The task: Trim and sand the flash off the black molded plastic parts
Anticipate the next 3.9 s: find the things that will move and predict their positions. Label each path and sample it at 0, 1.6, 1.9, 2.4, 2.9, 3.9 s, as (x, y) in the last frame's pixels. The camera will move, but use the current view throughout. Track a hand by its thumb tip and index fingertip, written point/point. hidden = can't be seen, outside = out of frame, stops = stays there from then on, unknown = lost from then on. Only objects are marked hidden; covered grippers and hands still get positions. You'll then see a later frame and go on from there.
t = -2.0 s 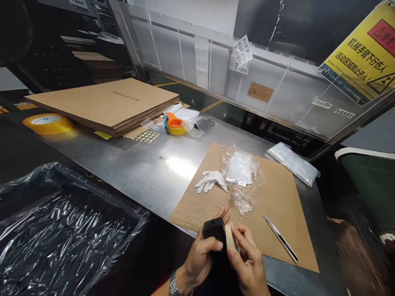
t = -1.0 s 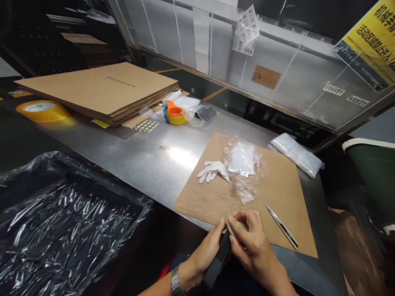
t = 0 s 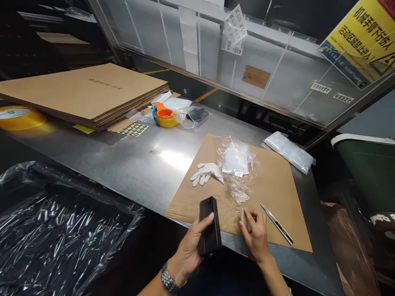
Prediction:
black molded plastic housing: (209, 225) (201, 221) (200, 221) (195, 221) (189, 222) (192, 223)
beige sanding block: (244, 218) (248, 210) stops
utility knife: (276, 224) hidden (214, 262) (217, 259) (212, 262) (220, 251)
left hand: (214, 214)/(215, 213) (187, 204)/(208, 206) (185, 206)/(199, 195) (176, 211)/(194, 197) (169, 216)/(179, 196) (177, 211)/(195, 205)

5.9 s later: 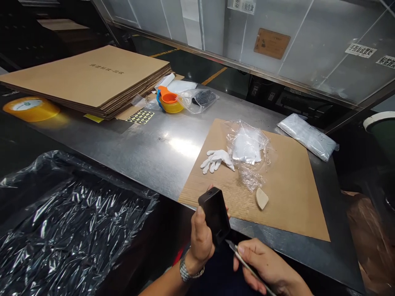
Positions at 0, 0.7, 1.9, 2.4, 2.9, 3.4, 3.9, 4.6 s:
black molded plastic housing: (215, 215) (233, 227) (236, 235) (243, 241) (241, 229) (239, 195) (244, 194) (243, 193)
utility knife: (248, 267) (280, 213) stops
left hand: (201, 202)/(212, 189) (229, 203)/(245, 221) (233, 209)/(250, 229) (241, 214)/(251, 231) (239, 207)/(250, 223) (239, 185)/(237, 179) (241, 179)/(241, 168) (251, 154)/(246, 151)
right hand: (237, 248)/(235, 276) (259, 229)/(255, 219) (250, 233)/(250, 207) (252, 216)/(245, 214) (250, 209)/(243, 206) (253, 162)/(251, 160) (246, 158)/(247, 154) (256, 157)/(255, 160)

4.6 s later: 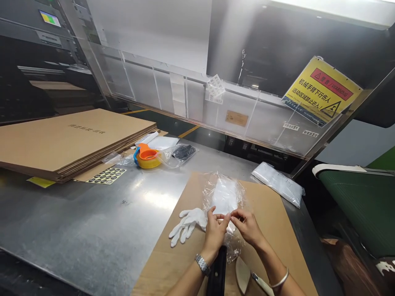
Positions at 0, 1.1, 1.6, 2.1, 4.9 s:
black molded plastic housing: (218, 271) outside outside outside hidden
small clear plastic bag: (226, 212) (218, 272) (214, 292) outside hidden
left hand: (226, 214)/(221, 209) (207, 282)/(212, 283) outside outside unknown
right hand: (231, 216)/(231, 219) outside outside outside outside

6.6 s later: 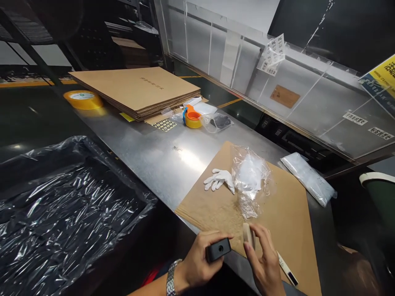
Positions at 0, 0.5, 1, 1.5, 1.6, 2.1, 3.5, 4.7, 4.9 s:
black molded plastic housing: (218, 250) (229, 269) (215, 280) (219, 260) (217, 253) (215, 266) (212, 247) (224, 280) (224, 281)
beige sanding block: (248, 236) (215, 281) (221, 279) (234, 256) (233, 256) (243, 260) (213, 283) (251, 229) (251, 229)
left hand: (225, 258)/(236, 243) (230, 281)/(218, 285) (228, 289)/(216, 285) (221, 284)/(235, 236) (218, 273)/(229, 223) (214, 224)/(235, 251) (211, 219)/(221, 236) (230, 295)/(240, 270) outside/(240, 271)
right hand: (244, 245)/(245, 228) (233, 287)/(224, 260) (234, 286)/(224, 261) (237, 273)/(231, 243) (237, 271)/(233, 244) (246, 273)/(244, 250) outside/(214, 284) (246, 266)/(245, 269) (244, 266)/(242, 265)

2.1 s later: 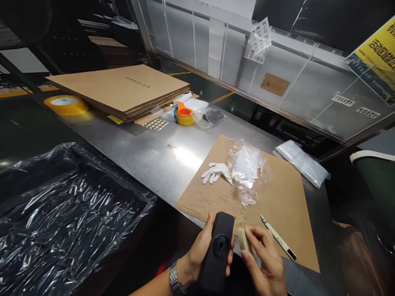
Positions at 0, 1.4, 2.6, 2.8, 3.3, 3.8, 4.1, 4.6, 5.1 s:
black molded plastic housing: (218, 250) (214, 235) (226, 261) (226, 261) (213, 226) (208, 222) stops
beige sanding block: (243, 241) (216, 264) (251, 215) stops
utility knife: (278, 238) (278, 238) (278, 238) (278, 238) (276, 238) (230, 260) (218, 261) stops
left hand: (214, 212)/(235, 235) (210, 209)/(221, 223) (231, 272)/(240, 250) (232, 273)/(240, 251) (208, 205)/(225, 216) (198, 203)/(202, 191) (194, 203)/(197, 190) (192, 206)/(195, 190) (193, 210)/(195, 191)
right hand: (246, 252)/(243, 232) (222, 277)/(216, 264) (245, 245)/(244, 248) (243, 245)/(241, 245) (271, 229)/(272, 233) (228, 267)/(221, 264) (216, 261)/(216, 291) stops

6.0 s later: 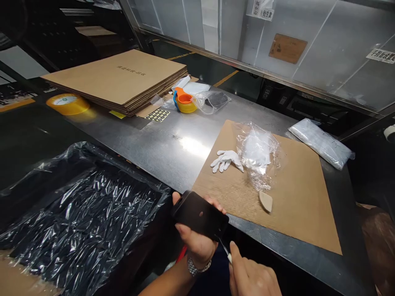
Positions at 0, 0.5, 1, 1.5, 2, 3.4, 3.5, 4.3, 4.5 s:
black molded plastic housing: (200, 216) (200, 219) (208, 211) (213, 213) (215, 214) (228, 214) (231, 219) (242, 246) (242, 249)
utility knife: (230, 257) (229, 257) (244, 236) (242, 247) (246, 247) (260, 244) (259, 242) (265, 216) (268, 217)
left hand: (180, 222)/(173, 191) (181, 228)/(173, 196) (191, 200)/(195, 184) (198, 198)/(203, 181) (201, 198)/(204, 182) (223, 193)/(238, 200) (227, 196)/(242, 212) (241, 215)/(254, 231) (242, 216)/(254, 237)
right hand: (235, 259)/(229, 245) (238, 257)/(229, 244) (249, 246)/(245, 229) (247, 254)/(243, 235) (249, 253)/(245, 234) (249, 253)/(246, 260) (249, 245)/(249, 254) (250, 221)/(249, 207) (254, 214)/(250, 223)

